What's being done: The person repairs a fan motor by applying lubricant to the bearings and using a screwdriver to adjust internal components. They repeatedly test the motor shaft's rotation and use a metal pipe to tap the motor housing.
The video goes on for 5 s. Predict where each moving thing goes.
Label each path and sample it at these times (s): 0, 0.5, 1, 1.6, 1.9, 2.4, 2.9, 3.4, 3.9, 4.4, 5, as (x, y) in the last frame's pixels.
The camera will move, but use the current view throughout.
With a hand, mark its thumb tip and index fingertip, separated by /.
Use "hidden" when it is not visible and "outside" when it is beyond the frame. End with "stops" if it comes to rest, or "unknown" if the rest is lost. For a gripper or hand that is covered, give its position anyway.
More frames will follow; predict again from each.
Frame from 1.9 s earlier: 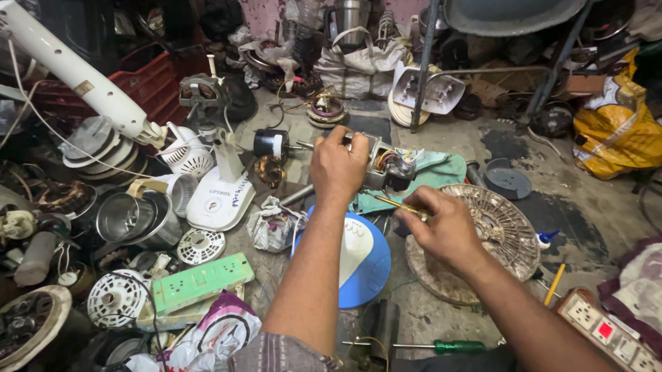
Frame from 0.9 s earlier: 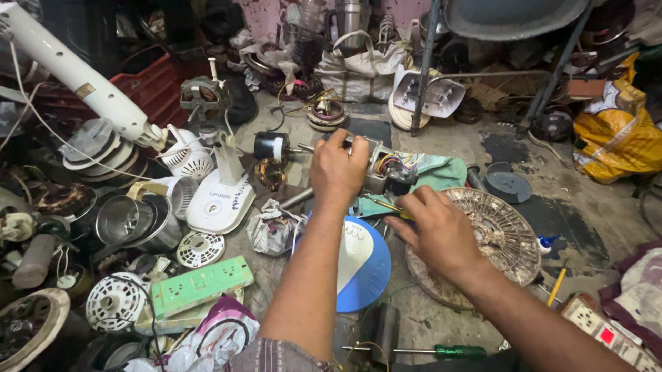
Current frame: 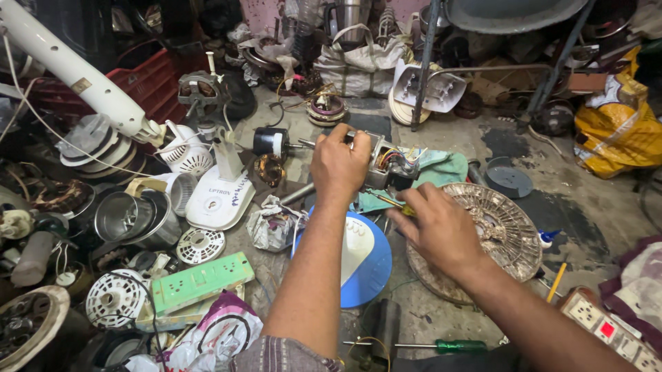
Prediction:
yellow-handled screwdriver: (401, 207) (393, 209) (402, 212) (373, 252) (367, 244) hidden hidden hidden hidden hidden (422, 228)
left hand: (359, 133)/(350, 130) (358, 133)/(350, 132) (359, 133)/(351, 132) (364, 134)/(352, 137) (366, 136)/(353, 139) (365, 135)/(352, 133) (358, 130)/(348, 127) (356, 135)/(348, 135) (347, 129)/(351, 131) stops
right hand: (392, 215)/(404, 201) (402, 215)/(396, 207) (393, 218)/(397, 200) (382, 200)/(380, 211) (382, 194)/(381, 205) (458, 218)/(462, 220) (431, 231)/(457, 198) (390, 191)/(396, 176) (393, 187)/(400, 173) (398, 189)/(406, 180) (391, 187)/(397, 173)

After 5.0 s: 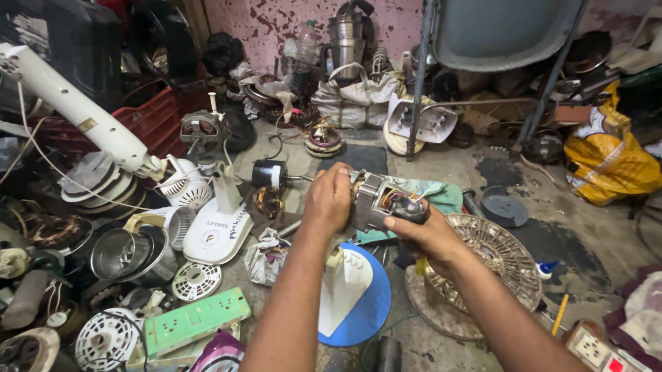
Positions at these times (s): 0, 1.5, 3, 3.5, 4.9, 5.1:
yellow-handled screwdriver: (421, 262) hidden hidden hidden hidden (446, 269)
metal motor end cover: (403, 208) (430, 332) (419, 344) stops
left hand: (340, 168)/(348, 171) (300, 173)/(311, 169) (306, 176)/(318, 172) (306, 174)/(313, 176) (363, 241)/(373, 183) (363, 238)/(373, 181)
right hand: (389, 222)/(394, 207) (416, 341)/(437, 312) (354, 225)/(373, 182) (384, 222)/(389, 202) (396, 222)/(401, 214) (432, 230)/(435, 223)

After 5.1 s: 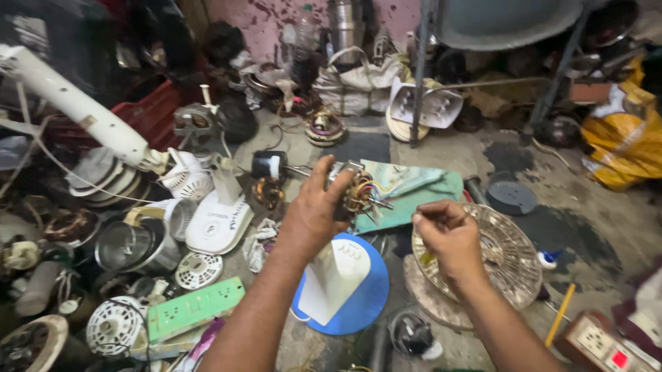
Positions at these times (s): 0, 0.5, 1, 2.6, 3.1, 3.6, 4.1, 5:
yellow-handled screwdriver: (428, 258) (448, 286) hidden hidden hidden hidden hidden hidden
cream bowl of screws and washers: (37, 346) (37, 346) (37, 346) (37, 346) (37, 346) (37, 346) (63, 360) outside
left hand: (344, 228)/(350, 171) (360, 226)/(342, 183) (381, 288)/(393, 280) (318, 293)/(309, 275) (308, 361)/(310, 353) outside outside outside
right hand: (415, 219)/(418, 212) (434, 248)/(432, 248) (389, 287)/(390, 285) (324, 259)/(330, 251) (279, 346)/(285, 340) unknown

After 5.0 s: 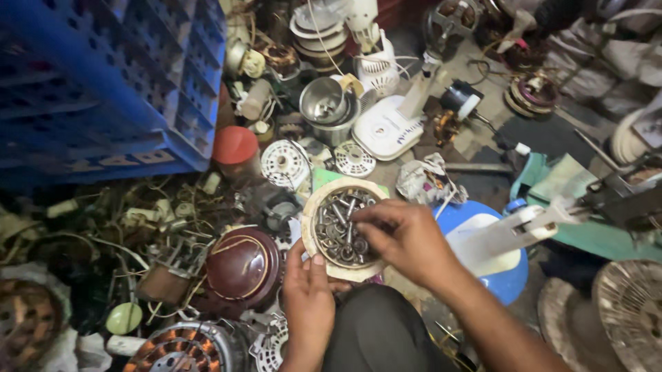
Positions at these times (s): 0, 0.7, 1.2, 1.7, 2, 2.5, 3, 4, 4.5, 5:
yellow-handled screwdriver: hidden hidden (446, 250) (515, 269) (553, 279) (628, 300) hidden hidden hidden hidden
fan motor on white and blue stand: (626, 196) (626, 196) (626, 196) (626, 196) (626, 196) (626, 196) (626, 196) (629, 191) (647, 196) (647, 196)
metal motor end cover: (541, 335) (541, 335) (541, 335) (541, 335) (541, 335) (541, 335) (541, 335) (541, 335) (541, 335) (514, 324)
cream bowl of screws and washers: (350, 227) (370, 236) (372, 239) (244, 173) (249, 127) (401, 135) stops
left hand: (317, 256)/(312, 237) (335, 262)/(332, 240) (333, 260)/(333, 240) (246, 194)/(242, 185) (252, 154)/(244, 143) unknown
right hand: (368, 225)/(361, 215) (404, 227)/(401, 214) (429, 214)/(424, 206) (480, 271)/(475, 269) (538, 287)/(528, 276) (654, 252)/(656, 243) (631, 239)/(635, 231) (616, 225)/(632, 212) (561, 339)/(569, 329) (508, 350)/(539, 334)

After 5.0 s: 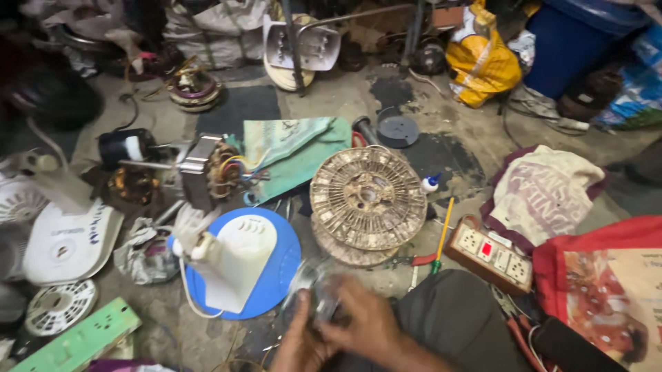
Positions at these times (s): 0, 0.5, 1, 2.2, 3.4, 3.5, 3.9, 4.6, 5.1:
metal motor end cover: (316, 295) (306, 257) (302, 254) (290, 274) (292, 276) (290, 270) (289, 263) (284, 264) (293, 265)
white oil bottle with blue nozzle: (429, 185) (429, 185) (460, 160) (191, 356) (238, 321) (257, 289) (268, 192) (464, 179) (459, 188)
left hand: (305, 299)/(320, 298) (329, 275)/(286, 235) (325, 271)/(285, 237) (317, 274)/(267, 239) (318, 275)/(269, 241) (318, 274)/(270, 241) (318, 264)/(272, 234) (315, 268)/(292, 248) (304, 269)/(294, 251)
right hand: (322, 326)/(330, 287) (451, 185)/(465, 173) (476, 161)/(474, 166) (377, 227)/(345, 205) (380, 230)/(347, 207) (373, 226)/(354, 190) (346, 166)/(331, 129) (449, 184)/(471, 179) (451, 206)/(448, 191)

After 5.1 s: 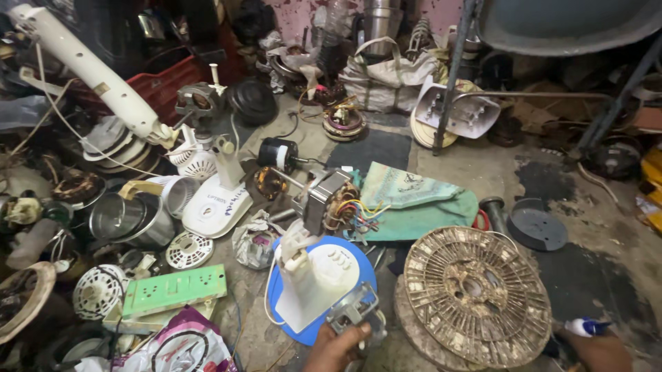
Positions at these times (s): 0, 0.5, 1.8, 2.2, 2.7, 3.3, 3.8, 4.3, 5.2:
fan motor on white and blue stand: (331, 204) (331, 204) (347, 200) (342, 201) (338, 204) (347, 201) (345, 206) (335, 209) (343, 200)
metal motor end cover: (355, 315) (408, 325) (423, 222) (396, 220) (389, 219) (395, 219) (390, 218) (376, 219) (398, 228)
left hand: (363, 324)/(361, 301) (406, 336)/(401, 310) (347, 220)/(374, 201) (351, 208)/(368, 179) (346, 207)/(366, 175) (362, 226)/(368, 200) (367, 209)/(368, 196) (336, 221)/(348, 194) (348, 185)/(352, 168)
right hand: (562, 344)/(564, 323) outside/(452, 320) (415, 254)/(439, 202) (399, 236)/(407, 208) (386, 243)/(405, 202) (382, 247)/(407, 199) (387, 234)/(402, 206) (377, 236)/(398, 208) (404, 249)/(417, 215)

